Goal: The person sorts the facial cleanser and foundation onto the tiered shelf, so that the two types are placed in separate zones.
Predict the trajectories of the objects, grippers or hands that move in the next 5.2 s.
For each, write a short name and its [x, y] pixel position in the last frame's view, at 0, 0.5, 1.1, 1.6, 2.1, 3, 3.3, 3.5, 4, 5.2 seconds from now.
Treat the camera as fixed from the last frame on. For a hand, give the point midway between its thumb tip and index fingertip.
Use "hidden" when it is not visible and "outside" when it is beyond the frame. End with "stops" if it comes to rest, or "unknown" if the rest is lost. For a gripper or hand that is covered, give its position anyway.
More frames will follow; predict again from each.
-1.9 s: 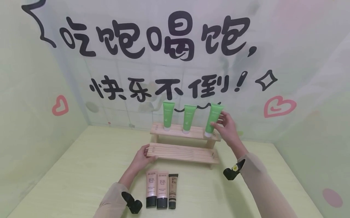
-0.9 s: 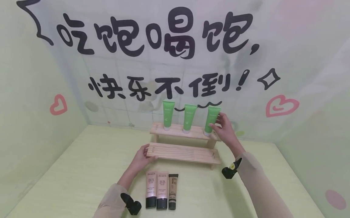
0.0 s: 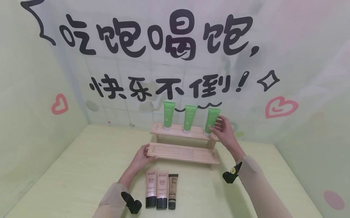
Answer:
slim brown foundation tube: [173, 191] [173, 191] [173, 191] [173, 191] [173, 191] [171, 190] [172, 191] [174, 189] [174, 178] [171, 146]
right hand: [215, 122] [216, 130] [197, 150] [184, 165] [177, 180] [170, 187] [171, 187] [174, 185] [175, 173] [171, 141]

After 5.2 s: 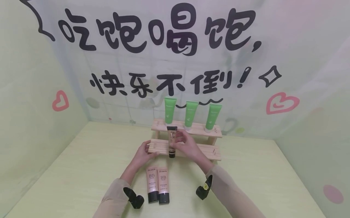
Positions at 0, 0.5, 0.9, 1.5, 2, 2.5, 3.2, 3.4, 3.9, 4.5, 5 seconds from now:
right hand: [173, 138] [170, 133] [168, 135] [167, 138] [169, 140] [174, 147] [169, 169] [168, 173] [165, 181] [163, 184] [168, 185]

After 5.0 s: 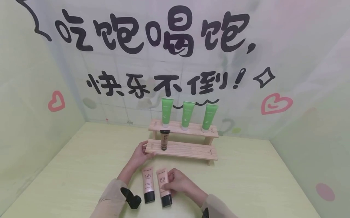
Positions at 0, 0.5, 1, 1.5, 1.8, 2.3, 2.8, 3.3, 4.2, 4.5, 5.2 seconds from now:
pink BB cream tube: [165, 188] [174, 184] [181, 173] [185, 160] [187, 152] [188, 143] [186, 141] stops
right hand: [165, 185] [175, 182] [181, 169] [186, 157] [189, 149] [191, 141] [188, 140] [188, 143] [191, 150] [178, 161] [152, 180]

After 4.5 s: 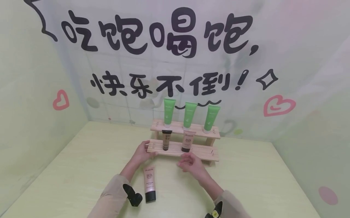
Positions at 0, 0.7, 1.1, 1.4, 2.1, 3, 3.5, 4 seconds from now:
pink BB cream tube: [149, 184] [149, 184] [149, 185] [150, 187] [171, 186] [196, 175] [206, 161] [209, 146]
right hand: [180, 161] [153, 180] [150, 181] [150, 182] [172, 181] [196, 170] [206, 159] [210, 143]

